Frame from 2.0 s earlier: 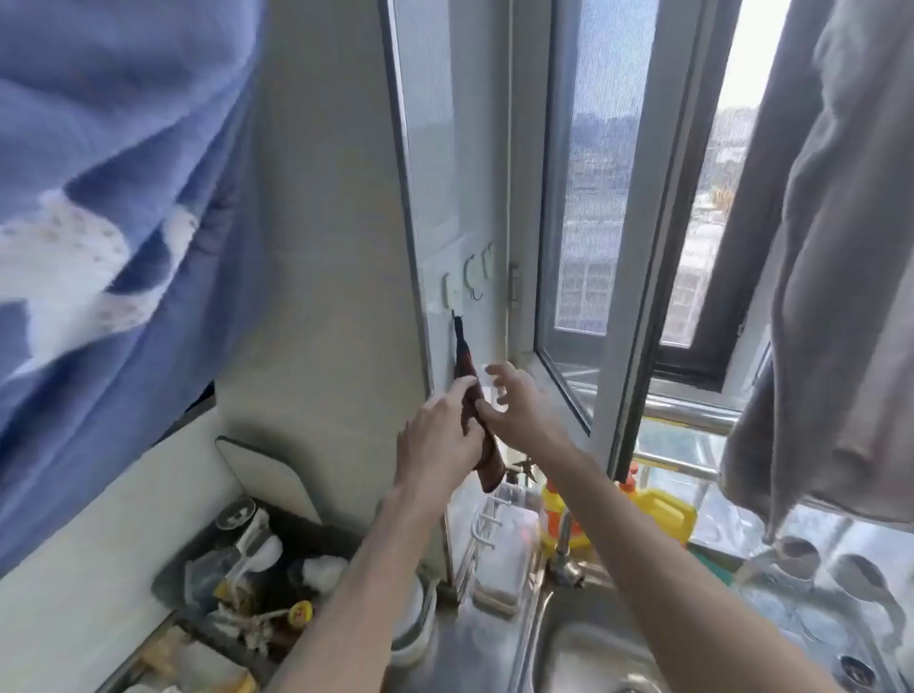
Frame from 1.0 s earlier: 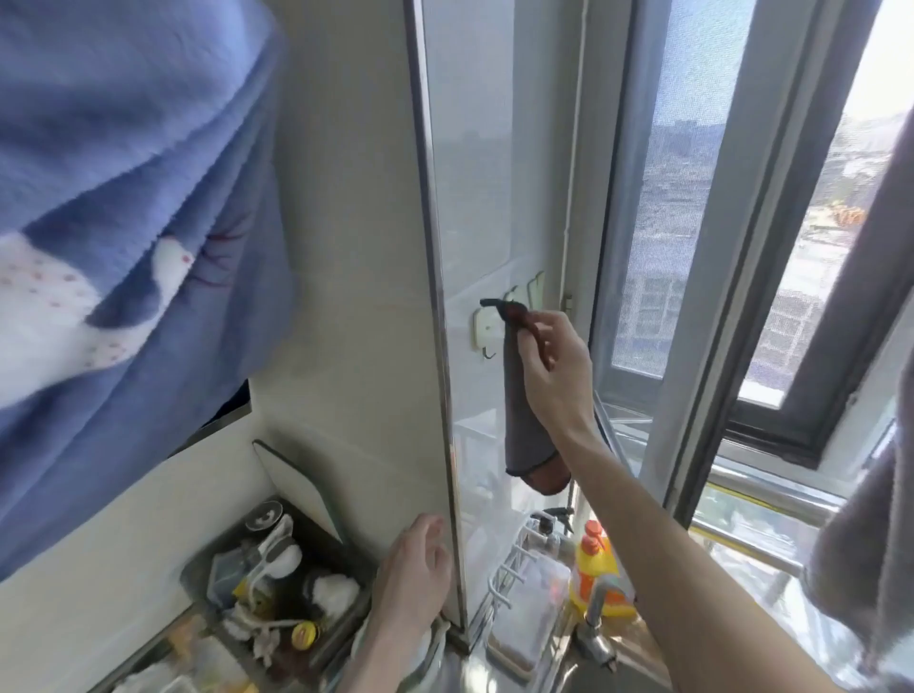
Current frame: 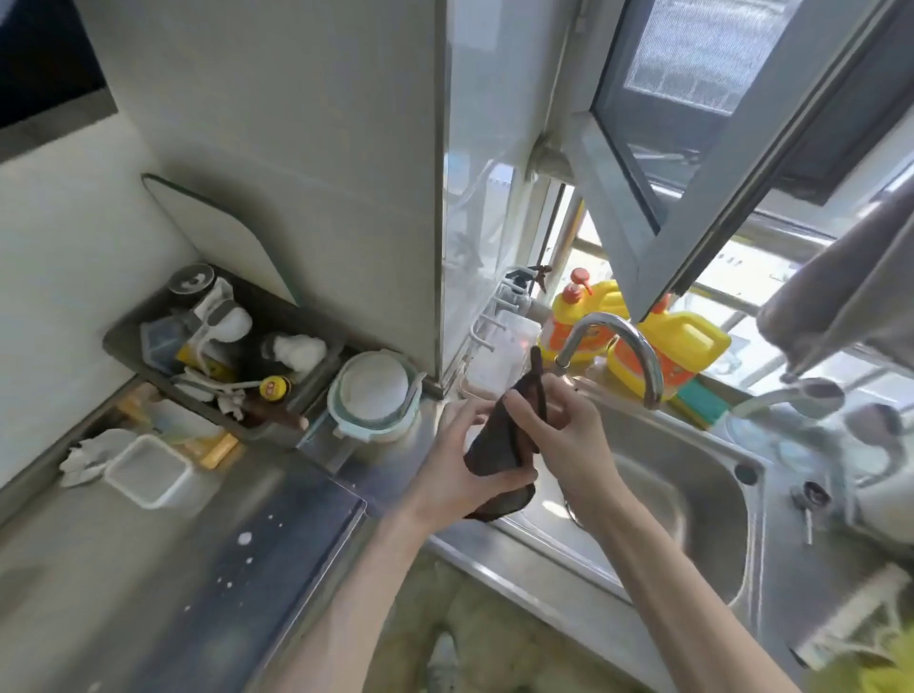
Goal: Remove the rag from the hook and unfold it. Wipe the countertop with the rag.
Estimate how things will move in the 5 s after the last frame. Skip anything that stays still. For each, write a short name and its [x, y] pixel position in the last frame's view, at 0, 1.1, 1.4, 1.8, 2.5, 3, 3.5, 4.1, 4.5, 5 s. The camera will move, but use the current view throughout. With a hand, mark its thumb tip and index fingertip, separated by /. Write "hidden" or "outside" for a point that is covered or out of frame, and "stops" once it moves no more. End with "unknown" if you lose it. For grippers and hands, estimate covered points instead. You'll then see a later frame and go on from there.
reddish-brown and grey rag: [503, 443] [382, 474] [345, 449] [251, 465] [208, 505] [183, 505] [164, 529] [182, 576] [153, 672] outside
left hand: [532, 470]/[509, 416] [311, 494]/[359, 477] [290, 476]/[300, 445] [150, 462]/[131, 445] [109, 542]/[91, 527] [10, 517]/[66, 495] [135, 542]/[163, 520] [195, 573]/[205, 560] outside outside
right hand: [506, 395]/[517, 410] [402, 422]/[386, 416] [368, 387]/[345, 392] [309, 403]/[316, 387] [291, 432]/[286, 427] [251, 376]/[259, 409] [196, 498]/[162, 466] [181, 571]/[207, 537] [149, 660]/[144, 638] outside

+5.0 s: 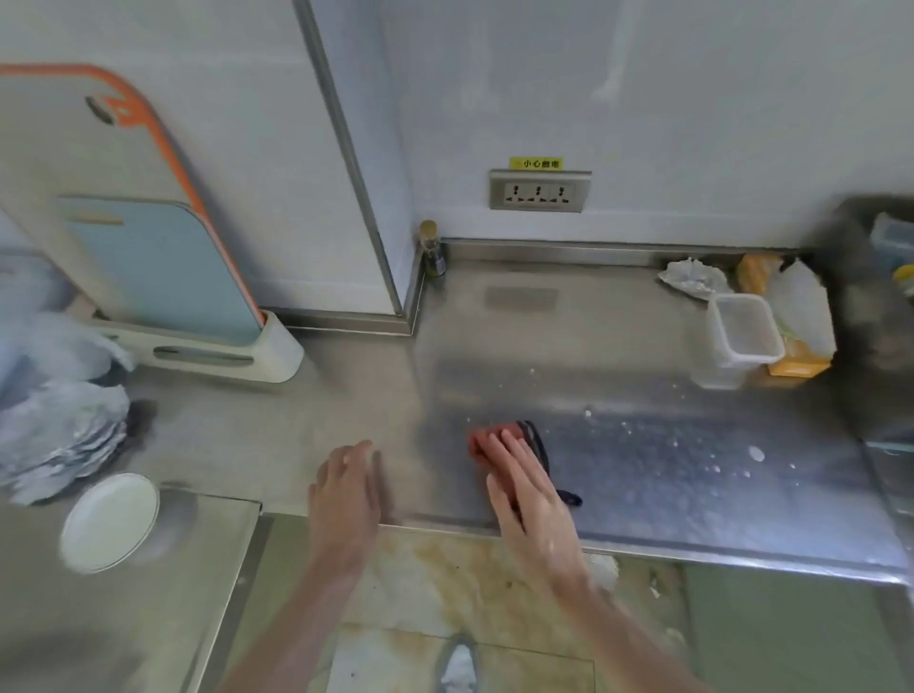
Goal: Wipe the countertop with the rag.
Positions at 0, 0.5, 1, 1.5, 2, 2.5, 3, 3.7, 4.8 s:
reddish-brown and grey rag: [510, 454] [388, 472] [456, 477] [479, 365] [521, 368] [565, 347] [525, 453] [810, 470] [819, 482]
left hand: [367, 491]/[371, 454] [334, 485]/[337, 430] [375, 467]/[379, 434] [405, 449]/[389, 412] [427, 455]/[403, 411] [463, 488]/[434, 399] [465, 489]/[436, 400] [467, 487]/[437, 400] [587, 497]/[575, 408]
right hand: [491, 479]/[485, 439] [374, 506]/[367, 473] [445, 519]/[437, 481] [463, 392]/[459, 364] [506, 395]/[501, 368] [550, 368]/[544, 342] [511, 486]/[497, 453] [791, 473]/[806, 440] [794, 487]/[798, 457]

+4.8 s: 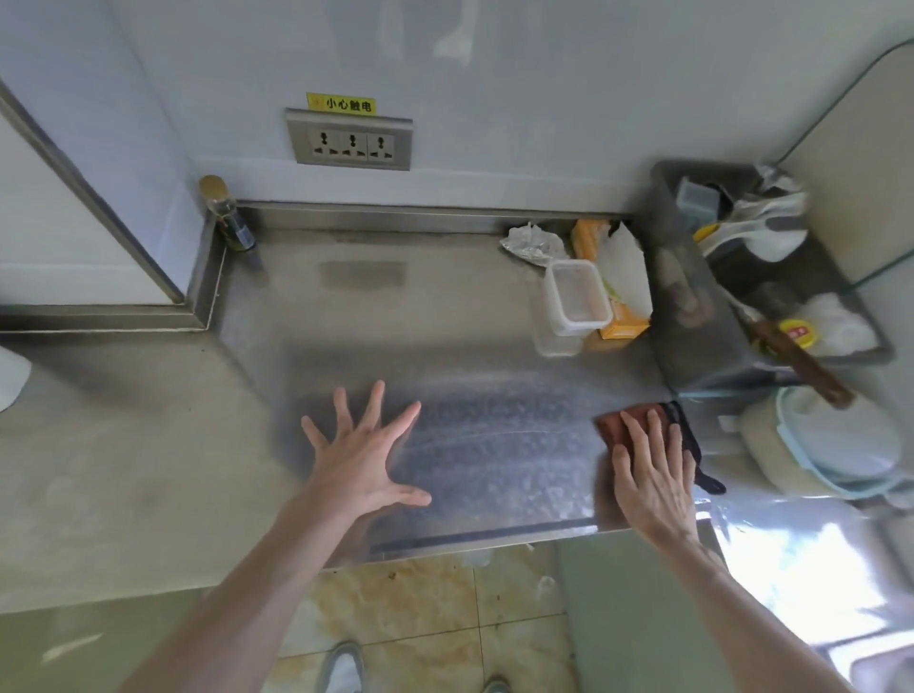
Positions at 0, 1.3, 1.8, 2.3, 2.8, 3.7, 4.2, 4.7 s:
reddish-brown and grey rag: [646, 440] [394, 486] [698, 480] [818, 627] [852, 680] [628, 445] [656, 450] [544, 478]
left hand: [431, 499]/[415, 398] [320, 526]/[296, 391] [420, 509]/[397, 422] [591, 498]/[561, 420] [697, 526]/[694, 460] [451, 465]/[478, 436] [395, 461]/[413, 432] [350, 460]/[376, 426]
right hand: [626, 449]/[630, 417] [376, 527]/[361, 486] [677, 490]/[679, 452] [782, 651]/[793, 602] [879, 684]/[884, 656] [588, 447]/[602, 409] [629, 457]/[633, 419] [520, 505]/[524, 451]

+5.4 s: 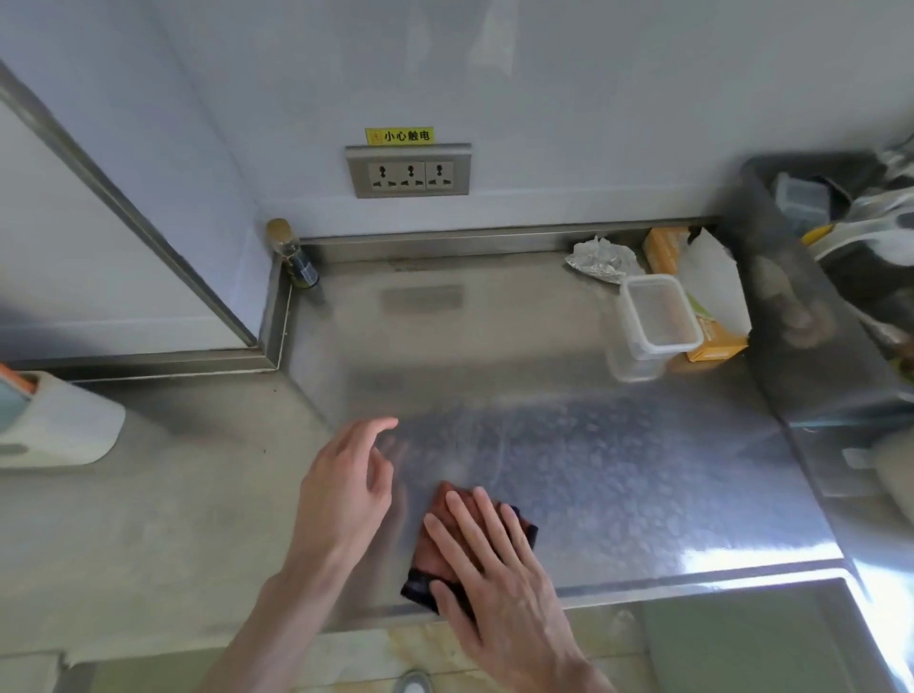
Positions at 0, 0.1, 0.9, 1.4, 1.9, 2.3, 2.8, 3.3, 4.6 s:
reddish-brown and grey rag: [464, 546] [440, 506] [451, 442] [461, 541] [410, 439] [496, 416] [564, 452] [534, 509] [618, 454]
left hand: [378, 456]/[394, 422] [388, 459]/[405, 426] [369, 491]/[373, 414] [369, 490]/[372, 411] [330, 459]/[343, 409] [327, 461]/[349, 414] [346, 463]/[369, 420] [392, 474]/[416, 431] [497, 485]/[505, 440]
right hand: [439, 580]/[438, 515] [417, 534]/[409, 476] [430, 468]/[432, 416] [435, 571]/[425, 530] [389, 447]/[378, 431] [482, 421]/[470, 403] [549, 456]/[535, 431] [515, 516]/[503, 500] [599, 464]/[597, 435]

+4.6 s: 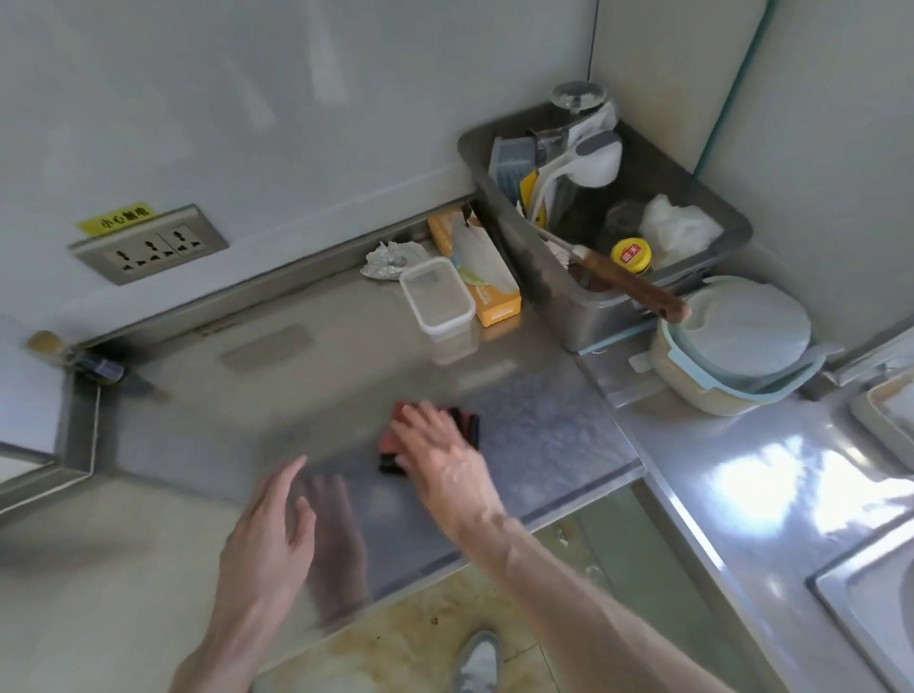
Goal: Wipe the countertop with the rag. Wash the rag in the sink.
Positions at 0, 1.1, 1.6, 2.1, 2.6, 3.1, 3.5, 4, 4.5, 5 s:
reddish-brown and grey rag: [426, 437] [387, 513] [657, 457] outside outside outside outside outside outside outside
left hand: [301, 510]/[300, 465] [302, 431]/[316, 394] [549, 421]/[575, 389] [692, 552]/[717, 502] [846, 624]/[894, 606] outside outside outside outside outside
right hand: [409, 453]/[402, 427] [357, 524]/[351, 508] [638, 436]/[621, 439] outside/[827, 668] outside outside outside outside outside outside

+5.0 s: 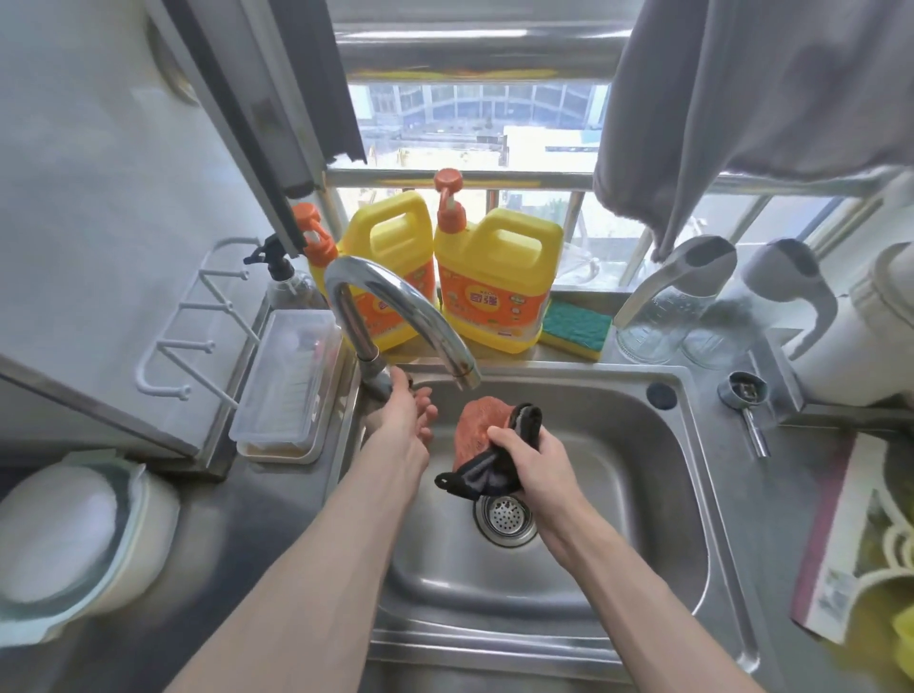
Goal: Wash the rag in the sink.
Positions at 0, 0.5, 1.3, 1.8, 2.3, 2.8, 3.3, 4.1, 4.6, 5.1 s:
reddish-brown and grey rag: [490, 447] [488, 446] [483, 437] [479, 455] [478, 487] [492, 483] [474, 478] [499, 470] [477, 465] [494, 474]
left hand: [399, 361]/[430, 389] [409, 388]/[429, 387] [415, 391]/[422, 394] [446, 394]/[457, 419] [456, 457]/[488, 435] [464, 439]/[483, 434] [492, 437]/[502, 451] [483, 476]/[479, 457] [472, 470]/[482, 440] [475, 450]/[483, 444]
right hand: [484, 428]/[485, 426] [486, 427]/[484, 425] [481, 421]/[481, 419] [488, 431]/[476, 427] [498, 462]/[477, 465] [522, 448]/[489, 446] [487, 444]/[471, 452] [540, 435]/[523, 433] [486, 452]/[481, 452] [524, 445]/[502, 449]

